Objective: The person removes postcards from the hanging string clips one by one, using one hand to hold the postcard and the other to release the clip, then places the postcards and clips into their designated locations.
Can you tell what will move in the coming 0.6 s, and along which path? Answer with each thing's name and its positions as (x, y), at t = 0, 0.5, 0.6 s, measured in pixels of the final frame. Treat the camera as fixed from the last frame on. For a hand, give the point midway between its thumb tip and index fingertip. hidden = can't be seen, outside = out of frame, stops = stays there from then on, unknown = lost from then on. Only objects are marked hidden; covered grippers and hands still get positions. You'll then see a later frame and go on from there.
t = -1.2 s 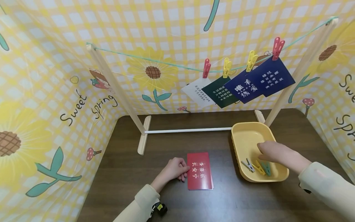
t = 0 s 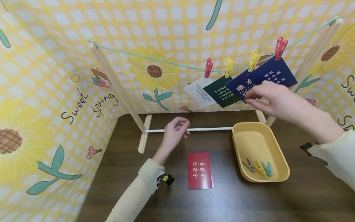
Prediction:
left hand: (184, 122) (186, 107) (185, 105)
right hand: (239, 102) (222, 71) (218, 66)

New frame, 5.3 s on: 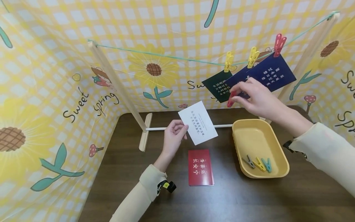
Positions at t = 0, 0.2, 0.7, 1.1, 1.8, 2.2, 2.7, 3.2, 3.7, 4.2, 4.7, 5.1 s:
white postcard: hidden (200, 130) (201, 149) (199, 159) (199, 165) (200, 166) stops
red clothespin: hidden (234, 108) (240, 125) (250, 138) (257, 147) (258, 151) stops

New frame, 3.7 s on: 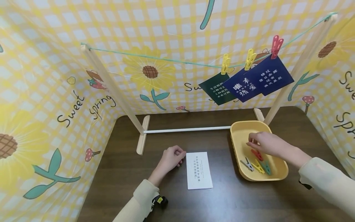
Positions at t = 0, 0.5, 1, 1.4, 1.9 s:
left hand: (179, 153) (187, 130) (195, 111) (196, 103) (198, 97)
right hand: (241, 144) (237, 132) (235, 101) (226, 67) (220, 56)

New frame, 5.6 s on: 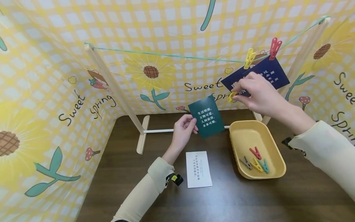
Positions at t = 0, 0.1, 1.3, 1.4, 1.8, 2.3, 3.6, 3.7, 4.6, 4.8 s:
dark green postcard: hidden (207, 119) (200, 156) (200, 157) (198, 163) (197, 166) (199, 168) stops
yellow clothespin: hidden (231, 102) (241, 135) (242, 137) (242, 144) (242, 148) (244, 150) stops

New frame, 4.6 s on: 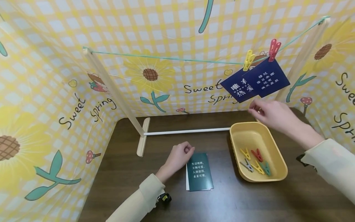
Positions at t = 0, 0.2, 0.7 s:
left hand: (188, 149) (192, 144) (202, 130)
right hand: (242, 111) (247, 99) (254, 68)

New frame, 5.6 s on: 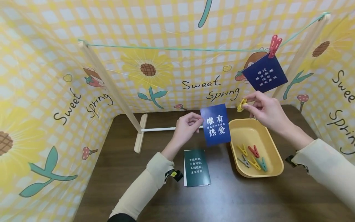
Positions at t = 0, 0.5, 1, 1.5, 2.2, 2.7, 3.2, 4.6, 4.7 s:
blue postcard with large characters: (215, 125) (206, 140) (198, 159) (196, 166) (196, 167) stops
yellow clothespin: (242, 105) (241, 118) (242, 126) (242, 137) (237, 139) stops
left hand: (197, 119) (188, 132) (182, 149) (180, 157) (179, 161) (179, 161) (179, 160) (210, 117) (213, 111)
right hand: (237, 104) (234, 117) (233, 124) (234, 133) (230, 135) (229, 137) (231, 136) (255, 95) (260, 87)

